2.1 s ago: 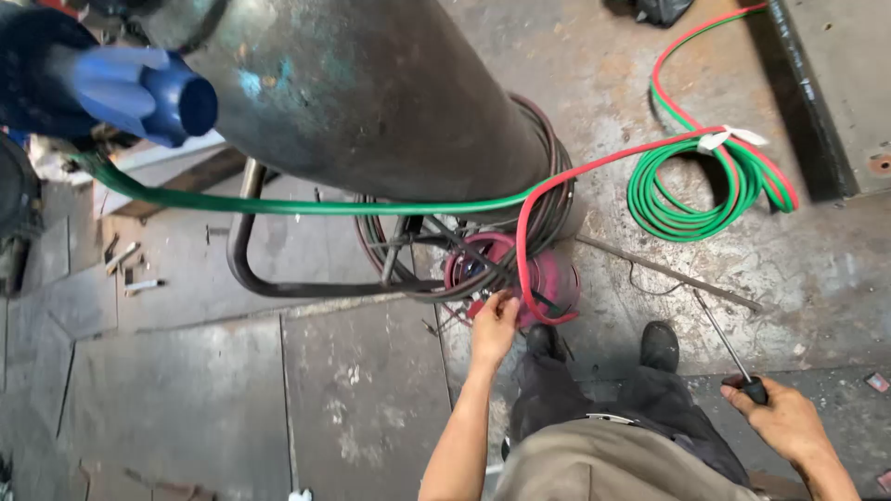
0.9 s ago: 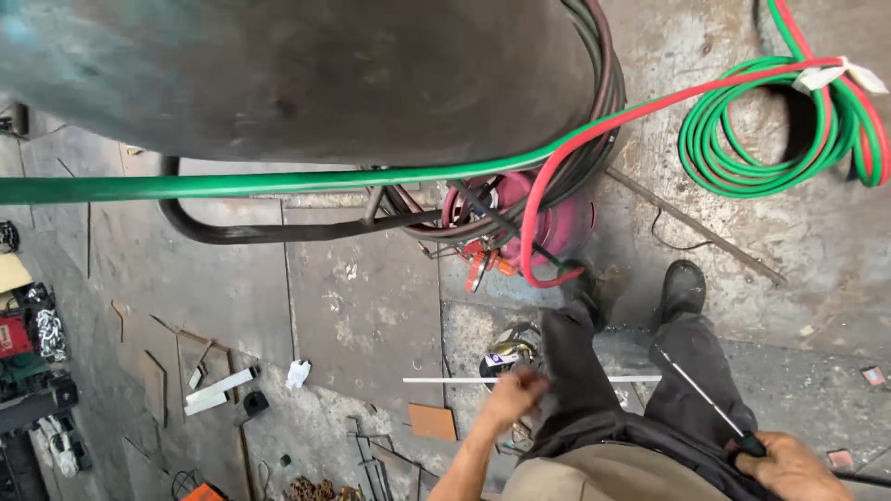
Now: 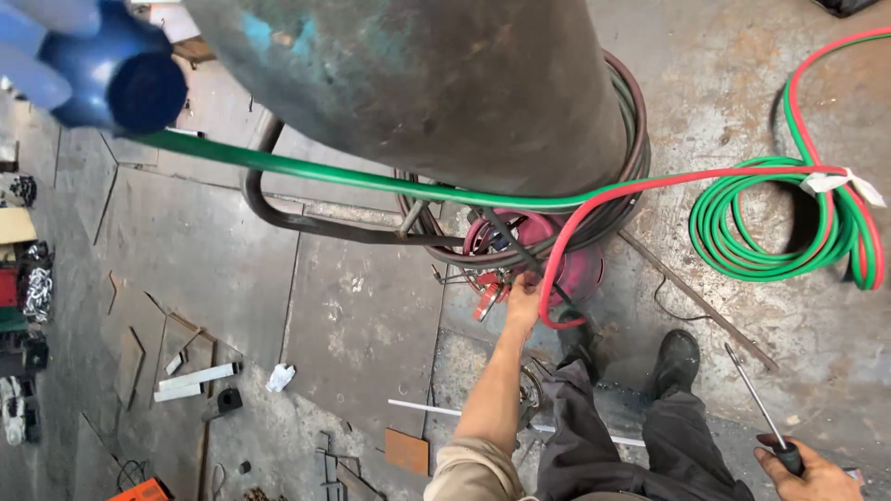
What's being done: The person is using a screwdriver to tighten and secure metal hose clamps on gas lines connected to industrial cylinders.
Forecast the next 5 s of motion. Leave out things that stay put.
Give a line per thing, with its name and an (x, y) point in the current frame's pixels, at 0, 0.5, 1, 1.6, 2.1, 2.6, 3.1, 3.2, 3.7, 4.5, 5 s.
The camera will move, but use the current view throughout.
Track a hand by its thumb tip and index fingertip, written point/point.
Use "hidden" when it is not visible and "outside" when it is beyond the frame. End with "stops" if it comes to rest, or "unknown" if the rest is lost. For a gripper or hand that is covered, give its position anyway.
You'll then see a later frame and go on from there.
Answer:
black-handled screwdriver: (777, 434) (737, 398) (713, 397) (779, 393) (740, 395) (700, 396) (577, 361) (539, 345) (528, 297) (523, 307) (596, 464)
red-handled cutting torch: (484, 278) (484, 278) (484, 278) (467, 262) (468, 262) (439, 276) (468, 379) (471, 385) (468, 376) (472, 394) (472, 392)
worn dark green and maroon twin hose: (578, 234) (578, 234) (578, 234) (567, 214) (574, 209) (550, 222) (569, 268) (571, 263) (574, 262) (573, 284) (565, 291)
left hand: (545, 280)/(537, 275) (520, 314)/(525, 314) (496, 278)/(497, 275) (473, 263)/(483, 256) (482, 253)/(487, 252) (454, 267)/(457, 267) (478, 345)/(494, 336) (483, 352)/(497, 344) (497, 371)/(515, 370) (479, 353)/(503, 357) (492, 359)/(498, 335)
right hand: (758, 455)/(768, 444) (726, 425)/(744, 408) (714, 417)/(733, 400) (788, 423)/(802, 405) unknown

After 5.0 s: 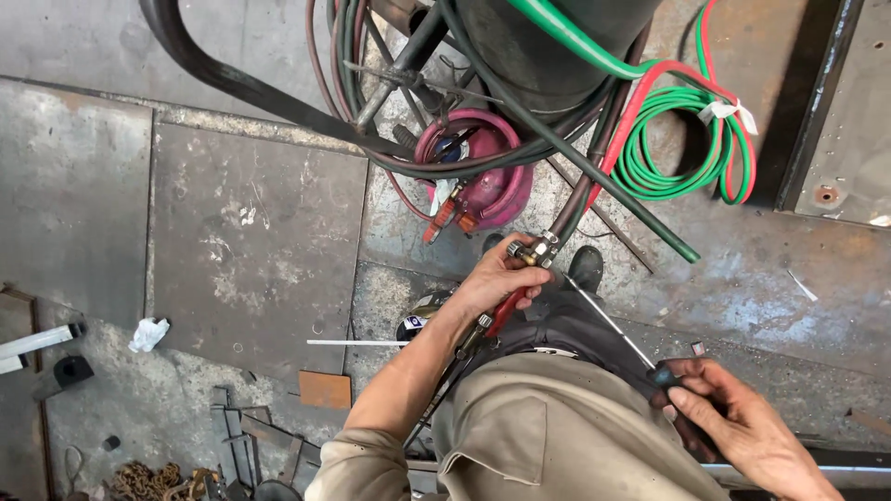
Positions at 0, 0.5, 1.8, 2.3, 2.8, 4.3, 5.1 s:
black-handled screwdriver: (657, 373) (653, 352) (653, 341) (645, 339) (642, 337) (657, 348) (568, 296)
worn dark green and maroon twin hose: (575, 206) (580, 207) (580, 209) (581, 206) (583, 213) (585, 220) (623, 135)
left hand: (545, 277)/(544, 251) (551, 278)/(547, 253) (550, 280)/(544, 252) (553, 280)/(546, 250) (554, 282)/(547, 253) (553, 287)/(547, 261) (539, 249)/(565, 249)
right hand: (677, 398)/(666, 370) (676, 381)/(663, 359) (677, 360)/(661, 345) (657, 373)/(657, 333) (662, 379)/(662, 335) (682, 385)/(678, 353) (475, 208)/(472, 198)

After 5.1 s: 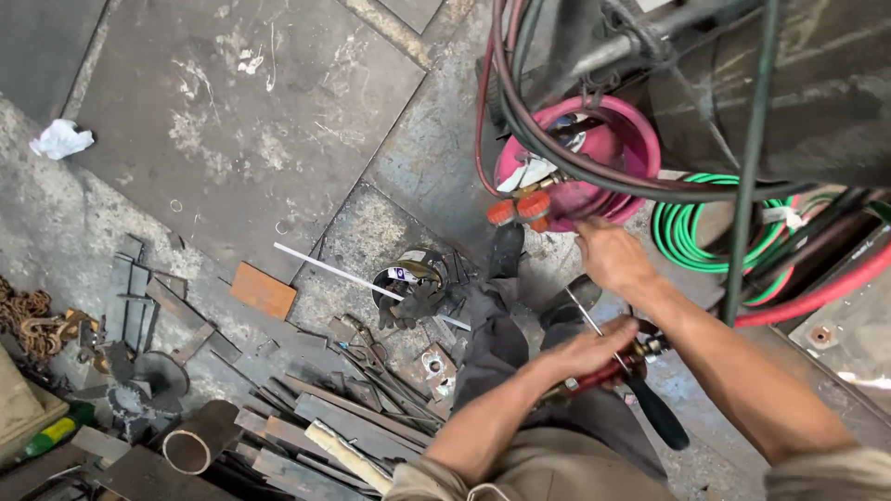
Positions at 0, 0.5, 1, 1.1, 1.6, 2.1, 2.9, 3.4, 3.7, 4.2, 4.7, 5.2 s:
black-handled screwdriver: (633, 381) (613, 377) (601, 364) (602, 355) (626, 394) (759, 498) (760, 500) outside (763, 487) outside (778, 485) outside
red-handled cutting torch: (585, 383) (565, 380) (559, 365) (559, 359) (581, 400) (608, 424) (625, 444) (615, 436) (608, 429) (617, 432) stops
worn dark green and maroon twin hose: (780, 264) (758, 254) (753, 254) (755, 240) (704, 309) (711, 339) (729, 360) (719, 354) (703, 343) (710, 347) stops
left hand: (632, 324)/(645, 330) (616, 325)/(636, 335) (602, 315)/(621, 325) (601, 306)/(613, 312) (626, 335)/(630, 354) (653, 368)/(650, 367) (672, 386)/(668, 387) (671, 385)/(662, 383) (657, 374)/(649, 376) stops
right hand: (582, 242)/(579, 227) (586, 184)/(594, 153) (558, 197)/(579, 159) (555, 234)/(568, 212) (645, 432)/(654, 404) outside outside outside outside outside outside outside

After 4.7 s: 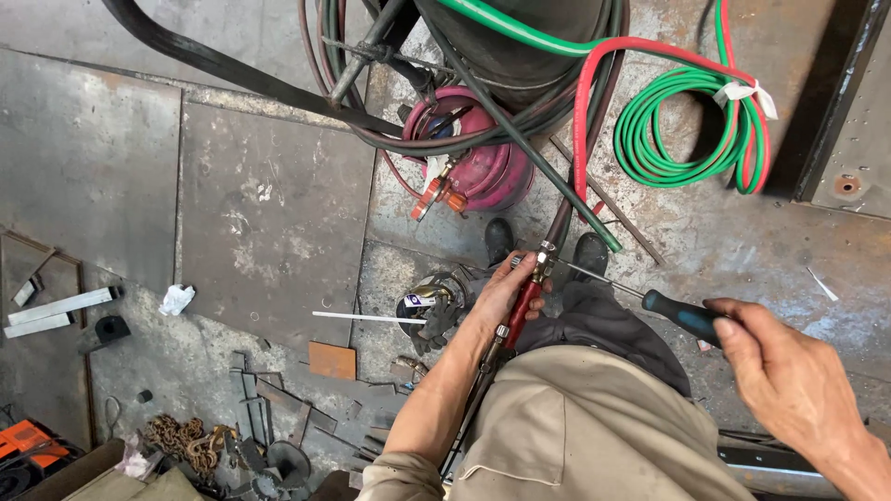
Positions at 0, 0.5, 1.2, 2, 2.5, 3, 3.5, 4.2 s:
black-handled screwdriver: (653, 301) (649, 296) (646, 300) (650, 298) (670, 308) (684, 313) (809, 307) (692, 343)
red-handled cutting torch: (517, 319) (515, 318) (514, 318) (516, 319) (496, 329) (515, 320) (527, 329) (538, 364)
worn dark green and maroon twin hose: (562, 216) (560, 218) (558, 217) (558, 222) (552, 224) (560, 231) (570, 218) (551, 251)
left hand: (531, 256)/(536, 262) (526, 255)/(534, 262) (524, 254)/(531, 262) (526, 256)/(533, 264) (534, 268)/(529, 252) (536, 267)/(538, 263) (532, 269)/(545, 272) (535, 309)/(541, 318)
right hand: (729, 333)/(723, 304) (696, 349)/(710, 308) (703, 334)/(720, 289) (703, 350)/(693, 318) (718, 343)/(733, 312) (728, 350)/(744, 326) (851, 365)/(805, 348) (710, 384)/(713, 360)

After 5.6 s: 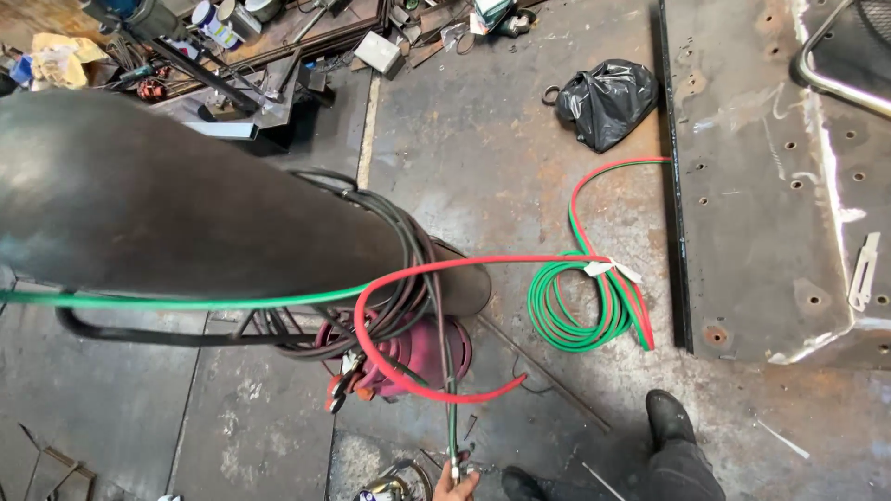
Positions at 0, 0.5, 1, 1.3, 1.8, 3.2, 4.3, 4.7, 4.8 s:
black-handled screwdriver: hidden hidden (599, 484) (564, 357) (542, 324) (546, 349) stops
red-handled cutting torch: (457, 476) (472, 488) (483, 411) (496, 370) (506, 371) (527, 386) (530, 374) (523, 365) (523, 365)
worn dark green and maroon twin hose: (450, 376) (444, 387) (466, 333) (480, 314) (483, 309) (494, 317) (507, 307) (507, 296) (507, 296)
left hand: (478, 468)/(470, 448) (488, 473)/(479, 465) (490, 396)/(478, 403) (502, 357)/(490, 362) (512, 348)/(509, 341) (528, 364)/(528, 349) (529, 351)/(533, 349) (527, 339)/(526, 346) (525, 339)/(524, 345)

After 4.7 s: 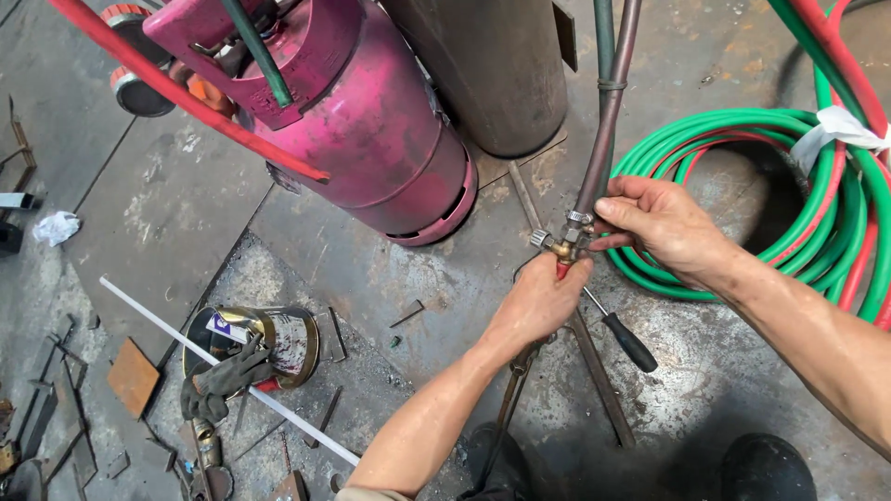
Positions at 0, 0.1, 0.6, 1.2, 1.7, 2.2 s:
red-handled cutting torch: (543, 313) (544, 313) (537, 300) (557, 240) (571, 228) (583, 217)
left hand: (589, 264)/(576, 281) (585, 261)/(572, 278) (565, 247)/(553, 262) (586, 247)/(584, 252) (619, 231)/(607, 225) (604, 234)/(605, 234)
right hand: (602, 205)/(589, 204) (602, 208)/(590, 202) (591, 225)/(582, 220) (603, 201)/(609, 187) unknown

